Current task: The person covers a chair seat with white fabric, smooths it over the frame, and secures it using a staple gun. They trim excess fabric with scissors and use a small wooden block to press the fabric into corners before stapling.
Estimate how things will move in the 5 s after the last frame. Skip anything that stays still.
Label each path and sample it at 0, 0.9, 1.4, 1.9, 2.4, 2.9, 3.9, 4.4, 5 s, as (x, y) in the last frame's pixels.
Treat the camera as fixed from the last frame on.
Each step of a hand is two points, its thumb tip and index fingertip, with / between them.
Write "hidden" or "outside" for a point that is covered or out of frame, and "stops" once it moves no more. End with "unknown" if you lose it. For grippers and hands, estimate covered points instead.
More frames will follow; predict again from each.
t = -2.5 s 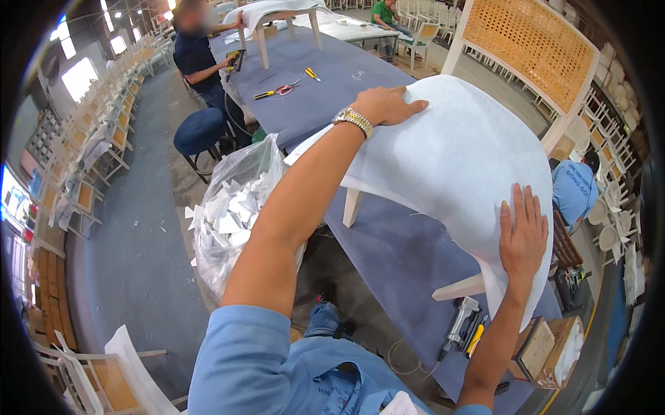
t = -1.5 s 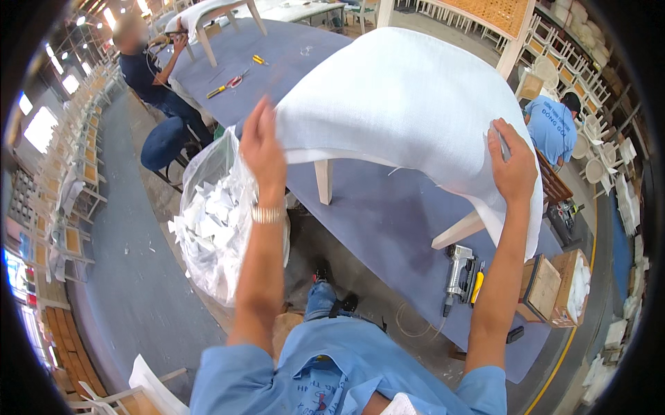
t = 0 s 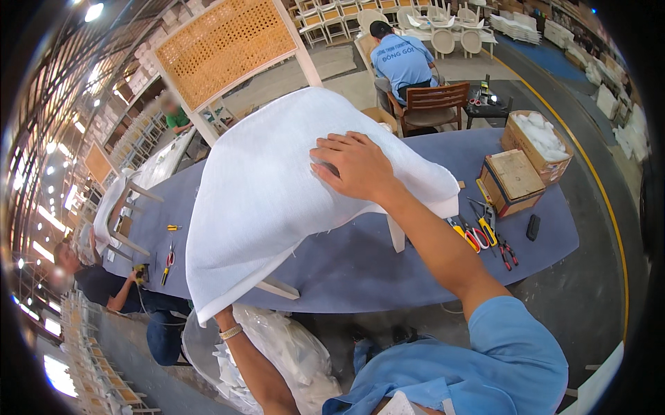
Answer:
wooden chair with cane back: (270, 140) (270, 140) (270, 140) (270, 140) (270, 140) (270, 140) (261, 151) (234, 161) (249, 166)
white seat fabric: (286, 182) (281, 190) (275, 197) (274, 189) (269, 186) (264, 193) (272, 190) (244, 204) (254, 207)
right hand: (319, 169)/(319, 157) (323, 167)/(321, 152) (326, 163)/(323, 149) (322, 167)/(320, 152) (322, 161)/(319, 148) (325, 156)/(323, 145) (338, 136)/(336, 122) (242, 199)/(238, 178) (216, 230)/(217, 204)

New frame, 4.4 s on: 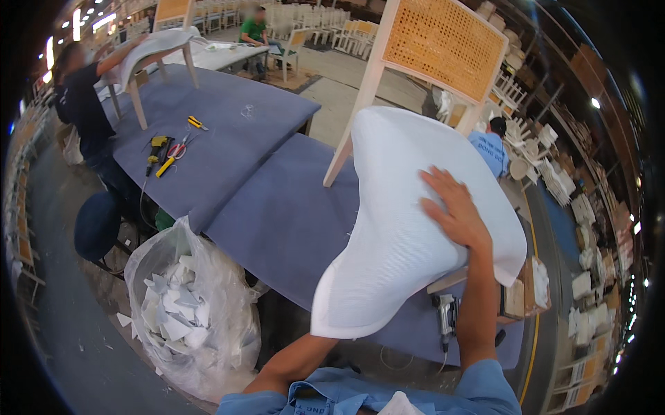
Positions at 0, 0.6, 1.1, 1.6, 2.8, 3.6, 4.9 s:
wooden chair with cane back: (418, 156) (428, 170) stops
white seat fabric: (416, 207) (443, 228) (448, 240) (440, 233) (431, 228) (429, 233) (477, 235)
right hand: (425, 206)/(424, 179) (396, 217)/(397, 185) (393, 212)/(392, 180) (398, 215)/(399, 184) (460, 283)/(454, 275) (449, 286)/(438, 269) (436, 276)/(424, 251)

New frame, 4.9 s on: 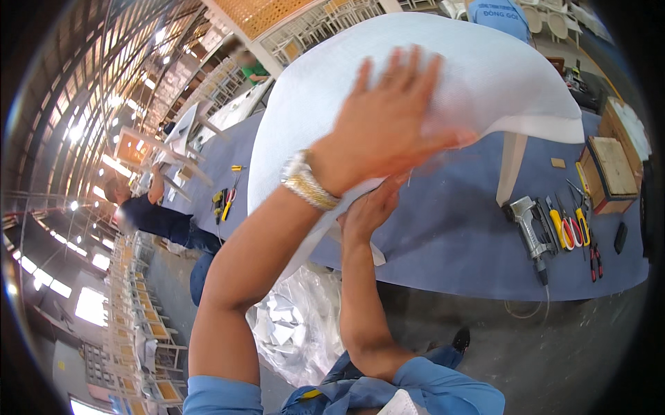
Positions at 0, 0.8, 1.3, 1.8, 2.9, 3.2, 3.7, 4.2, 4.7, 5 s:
white seat fabric: (405, 88) (388, 129) (377, 114) (400, 108) (393, 114) (395, 118) (389, 116) (394, 113) (410, 105) (425, 100)
pneumatic staple gun: (530, 228) (530, 228) (530, 228) (530, 228) (477, 244) (387, 260) (373, 250) (372, 244) (503, 251) (535, 236)
left hand: (453, 139)/(422, 54) (371, 189)/(342, 115) (350, 164)/(348, 121) (356, 163)/(346, 114) (358, 167)/(361, 120) (350, 169)/(362, 124) (344, 162)/(363, 124) (337, 154)/(364, 120) (356, 165)/(362, 120) (357, 165)/(363, 121)
right hand: (408, 175)/(383, 153) (380, 179)/(392, 148) (390, 150)/(377, 137) (534, 237)/(531, 230) (454, 228)/(473, 207) (375, 231)/(388, 224) (366, 225)/(372, 220) (369, 225)/(372, 219) (489, 245)/(502, 237) (510, 233)/(510, 228)

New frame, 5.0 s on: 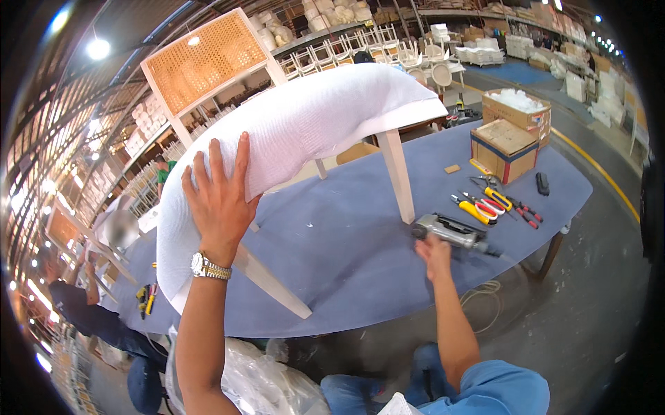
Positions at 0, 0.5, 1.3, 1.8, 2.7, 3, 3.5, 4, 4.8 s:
wooden chair with cane back: (265, 130) (243, 152) (287, 154) (291, 181) (250, 126) stops
white seat fabric: (291, 130) (250, 158) (327, 158) (327, 158) (327, 158) (305, 140) (301, 103) (296, 99) (296, 99)
pneumatic staple gun: (450, 232) (432, 234) stops
yellow utility knife: (473, 211) (473, 211) (473, 211) (473, 211) (467, 204) (465, 202) (489, 186) (484, 283) (458, 196)
left hand: (247, 198)/(241, 139) (291, 215)/(271, 172) (209, 187)/(214, 189) (193, 233)/(191, 222) (245, 214)/(218, 170) (435, 151)/(440, 129) (342, 59)/(331, 48) (329, 63)/(331, 36) (402, 132)/(387, 117)
right hand: (423, 241)/(422, 238) (276, 282)/(276, 260) (411, 245)/(420, 238) (416, 227)/(422, 220) (459, 215)/(465, 203) (464, 205)/(467, 199) (493, 179)/(485, 178) (494, 271)/(479, 274) (441, 214)/(446, 194)

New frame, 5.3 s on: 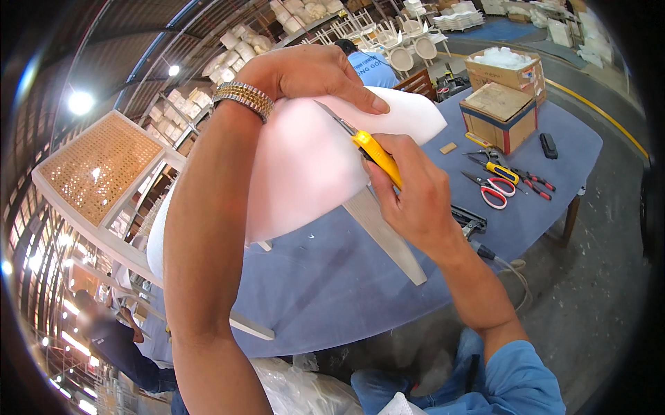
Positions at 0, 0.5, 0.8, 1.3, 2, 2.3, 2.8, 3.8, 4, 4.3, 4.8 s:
yellow utility knife: (372, 151) (392, 196) (477, 268) (460, 138) (379, 135) (407, 167) (385, 175) (488, 196) stops
white foam offcut: hidden (399, 124) (345, 181) hidden hidden hidden hidden hidden hidden hidden hidden
white foam offcut: hidden hidden hidden hidden hidden hidden (396, 217) (495, 313) (488, 334) (495, 318) (455, 322)
left hand: (385, 112)/(348, 115) (387, 107)/(355, 114) (335, 5)/(343, 36) (201, 135)/(229, 141) (369, 151)/(307, 189) (346, 157)/(311, 195) (345, 165)/(323, 189) (498, 310)/(484, 321) (491, 330)/(479, 342) (493, 322)/(483, 334) (436, 321)/(431, 325)
right hand: (370, 165)/(377, 144) (397, 213)/(406, 200) (475, 271)/(478, 266) (466, 119)/(443, 119) (379, 102)/(354, 131) (411, 158)/(397, 163) (388, 171)/(368, 161) (440, 161)/(429, 162) (320, 95)/(304, 105) (369, 151)/(365, 152) (440, 312)/(422, 313)

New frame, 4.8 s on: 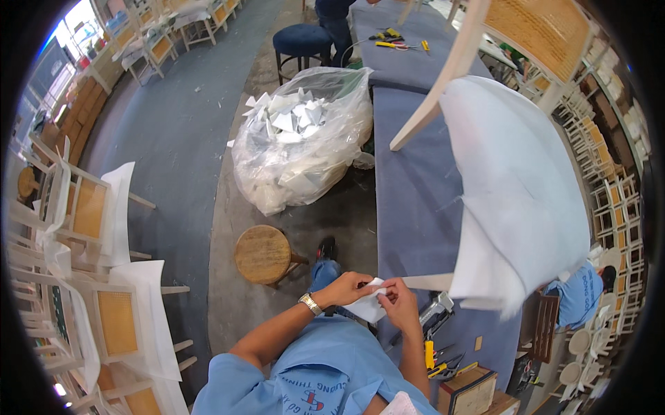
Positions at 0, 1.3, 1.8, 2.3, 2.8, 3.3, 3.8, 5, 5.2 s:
wooden chair with cane back: (509, 156) (509, 156) (509, 156) (509, 156) (509, 156) (509, 156) (509, 156) (518, 121) (528, 129)
white seat fabric: (519, 187) (519, 187) (519, 187) (519, 187) (519, 187) (519, 187) (519, 187) (513, 172) (530, 163)
white foam offcut: (368, 302) (290, 74) (244, 64) (291, 128) (285, 132) hidden hidden hidden hidden
clear plastic bag of scraps: (299, 135) (299, 135) (299, 135) (307, 139) (296, 116) (306, 126) (314, 132) stops
left hand: (375, 292)/(373, 286) (251, 254)/(258, 256) (216, 211)/(219, 214) (245, 133)/(240, 145) (227, 117)/(228, 121) (213, 143)/(214, 145) (217, 178)/(215, 178) (491, 56)/(476, 44) (506, 56)/(494, 45)
right hand: (379, 296)/(384, 284) (298, 74)/(292, 69) (250, 63)/(245, 61) (291, 135)/(287, 136) (277, 147)/(277, 144) (327, 171)/(330, 171) (245, 253)/(248, 255) (545, 206)/(559, 229) (538, 161)/(542, 174)

